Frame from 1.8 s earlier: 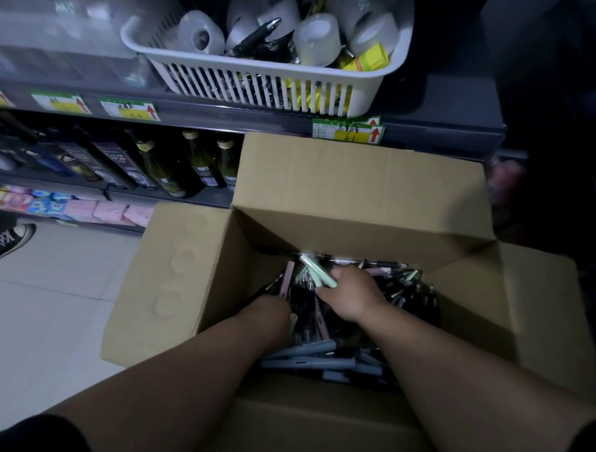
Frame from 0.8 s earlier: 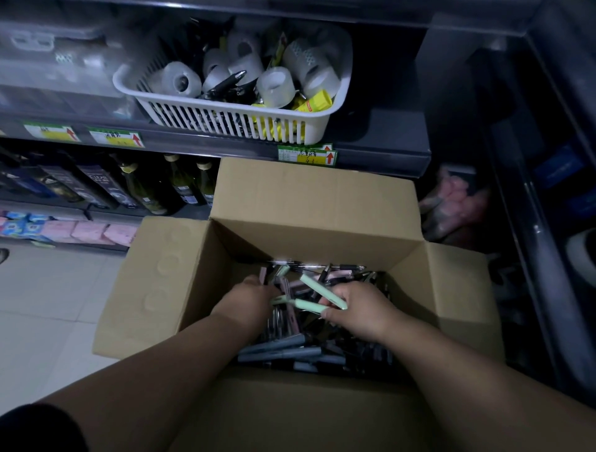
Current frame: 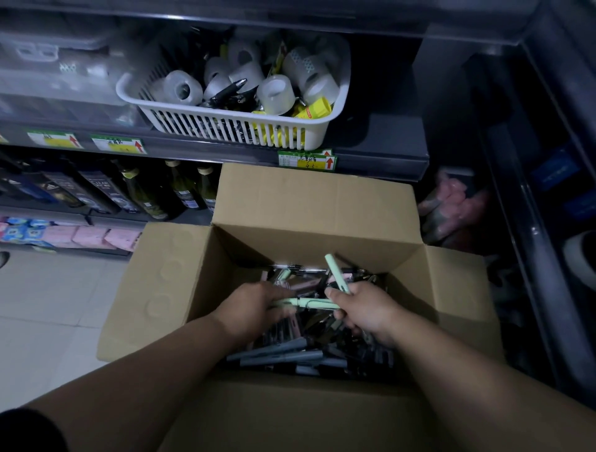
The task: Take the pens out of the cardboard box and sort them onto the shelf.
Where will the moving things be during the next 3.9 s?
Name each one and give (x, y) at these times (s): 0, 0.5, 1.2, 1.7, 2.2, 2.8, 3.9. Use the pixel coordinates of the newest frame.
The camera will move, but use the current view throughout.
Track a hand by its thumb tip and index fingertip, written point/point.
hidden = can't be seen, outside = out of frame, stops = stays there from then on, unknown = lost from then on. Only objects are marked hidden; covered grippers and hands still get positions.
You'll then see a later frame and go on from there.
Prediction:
mint green pen: (341, 281) (337, 283) (337, 300) (346, 301) (320, 297) (291, 296) (417, 340)
mint green pen: (305, 303) (307, 309) (302, 306) (310, 309) (260, 288) (261, 295) hidden
bunch of mostly pastel pens: hidden hidden hidden hidden hidden (269, 301) (367, 329)
left hand: (292, 301)/(299, 288) (289, 307)/(292, 306) (281, 303)/(296, 283) (289, 311)/(291, 312) (262, 290)/(261, 293) (256, 301)/(256, 304) (377, 280)/(369, 313)
right hand: (326, 289)/(328, 301) (323, 290)/(324, 301) (313, 298)/(318, 307) (321, 300)/(325, 307) (301, 281)/(295, 295) (271, 320)/(285, 318) (364, 308)/(365, 304)

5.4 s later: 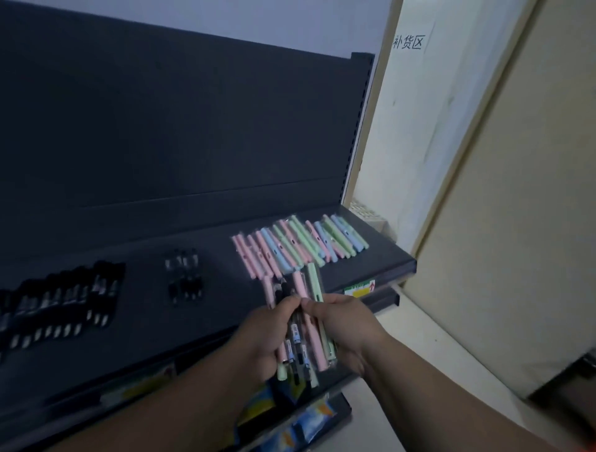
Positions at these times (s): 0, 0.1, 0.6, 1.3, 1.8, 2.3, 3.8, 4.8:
mint green pen: (320, 309) (320, 282) (335, 233) (337, 229) (329, 234) (329, 221) (329, 221) hidden
bunch of mostly pastel pens: (293, 326) (293, 296) (289, 242) (303, 238) (293, 243) (285, 229) (289, 223) (218, 252)
few black and clear pens: hidden hidden hidden hidden (309, 244) (303, 224) (309, 213) (251, 226)
left hand: (300, 291)/(303, 308) (300, 270)/(303, 285) (306, 212)/(284, 231) (312, 216)/(304, 227) (305, 221)/(290, 233) (292, 205)/(289, 222) (300, 207)/(294, 211) (228, 232)/(217, 235)
right hand: (298, 299)/(305, 307) (299, 269)/(305, 280) (333, 221)/(342, 236) (338, 231)/(325, 227) (335, 236)/(322, 238) (297, 236)/(310, 243) (304, 232)/(317, 237) (256, 240)/(266, 243)

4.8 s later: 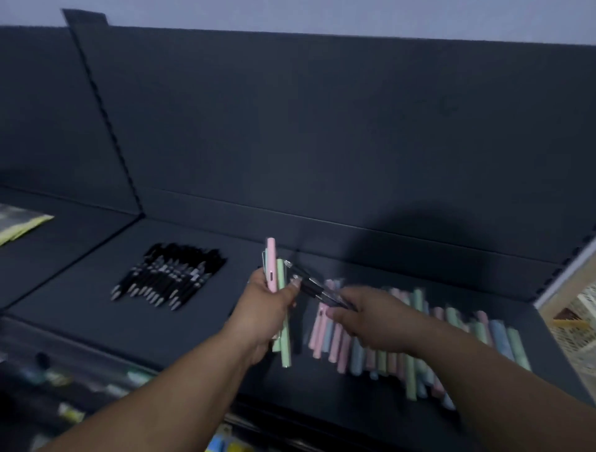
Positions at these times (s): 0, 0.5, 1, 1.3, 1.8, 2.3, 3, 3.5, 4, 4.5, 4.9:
bunch of mostly pastel pens: (277, 298) (159, 272) (170, 280) (177, 274) (173, 272) (172, 275) (187, 279) (211, 293) (270, 295) (263, 301) (291, 314)
few black and clear pens: (319, 291) (232, 301) (227, 305) (221, 300) (247, 298) (246, 294) (256, 295) stops
left hand: (299, 280)/(289, 278) (184, 259)/(180, 253) (193, 269)/(192, 263) (199, 261)/(198, 255) (197, 260)/(195, 254) (196, 263)/(196, 257) (206, 279)/(216, 261) (202, 281)/(211, 263) (231, 281)/(250, 278) (232, 276)/(249, 269) (244, 273)/(248, 258)
right hand: (324, 308)/(338, 318) (262, 276)/(249, 281) (250, 272)/(237, 275) (229, 277)/(248, 269) (242, 281)/(265, 273) (239, 274)/(262, 261) (213, 242)/(188, 257) (206, 280)/(207, 276) (265, 277)/(260, 279) (259, 286)/(257, 283) (283, 295)/(290, 296)

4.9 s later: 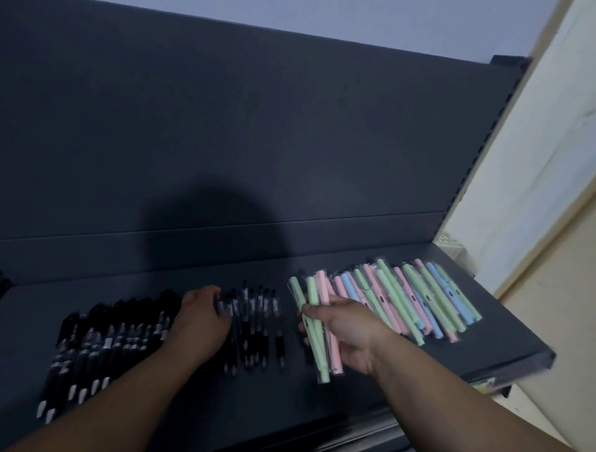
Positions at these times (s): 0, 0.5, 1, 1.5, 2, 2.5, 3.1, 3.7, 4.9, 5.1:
mint green pen: hidden (415, 301) (452, 294) (444, 285) (452, 291) (455, 284) (455, 287) (451, 303) hidden hidden
bunch of mostly pastel pens: (318, 324) (394, 291) (422, 284) (440, 285) (437, 295) (433, 278) (433, 278) (433, 278) (433, 278) hidden
left hand: (227, 304)/(219, 287) (398, 261)/(391, 251) (446, 283)/(422, 260) (451, 277)/(419, 240) (458, 281)/(431, 246) (457, 276)/(424, 251) (454, 274)/(419, 252) (456, 284)/(435, 262) (417, 340)/(377, 314) outside
right hand: (299, 310)/(300, 307) (405, 286)/(395, 283) (449, 271)/(441, 281) (459, 268)/(459, 279) (466, 282)/(471, 286) (462, 291)/(483, 310) (464, 288)/(470, 306) (453, 300)/(463, 294) (413, 335)/(398, 306) outside/(283, 412)

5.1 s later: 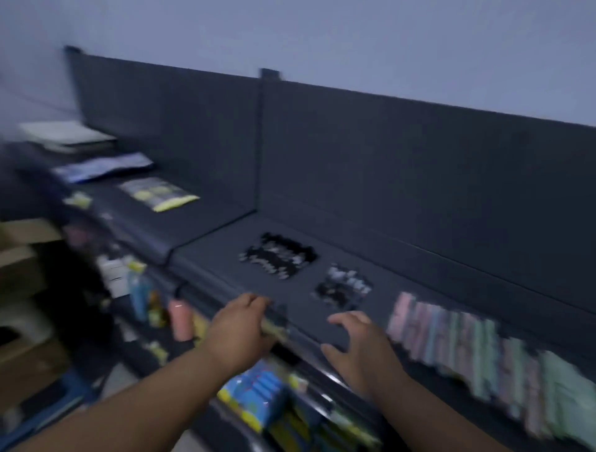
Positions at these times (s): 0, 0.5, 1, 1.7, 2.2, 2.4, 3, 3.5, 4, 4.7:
wrapped pink pen: hidden hidden hidden outside outside outside outside outside outside (32, 190)
bunch of black and clear pens: hidden hidden hidden outside outside outside outside outside outside (30, 208)
left hand: (279, 332)/(274, 296) outside outside outside outside outside outside outside outside (9, 189)/(1, 196)
right hand: (319, 343)/(325, 316) (26, 377)/(57, 348) (3, 267)/(19, 253) outside outside/(18, 260) outside/(19, 266) outside/(16, 274) outside outside (35, 196)/(28, 199)

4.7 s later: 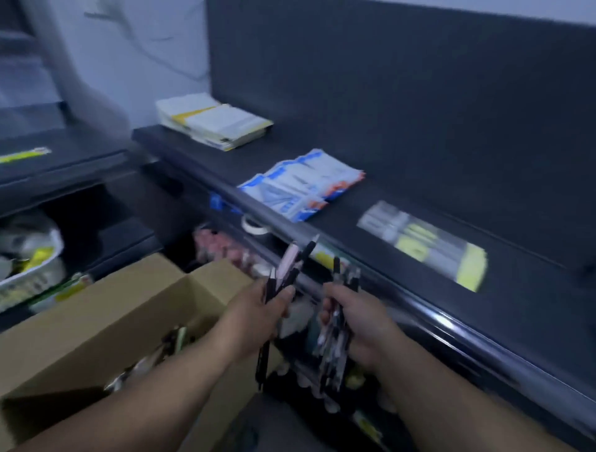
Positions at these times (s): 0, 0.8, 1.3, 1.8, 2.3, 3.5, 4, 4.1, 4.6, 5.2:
wrapped pink pen: (287, 264) hidden hidden hidden outside hidden hidden hidden hidden hidden
bunch of black and clear pens: (337, 324) hidden hidden hidden outside outside outside outside outside outside
bunch of black pens: (273, 308) hidden hidden outside outside outside outside outside outside outside

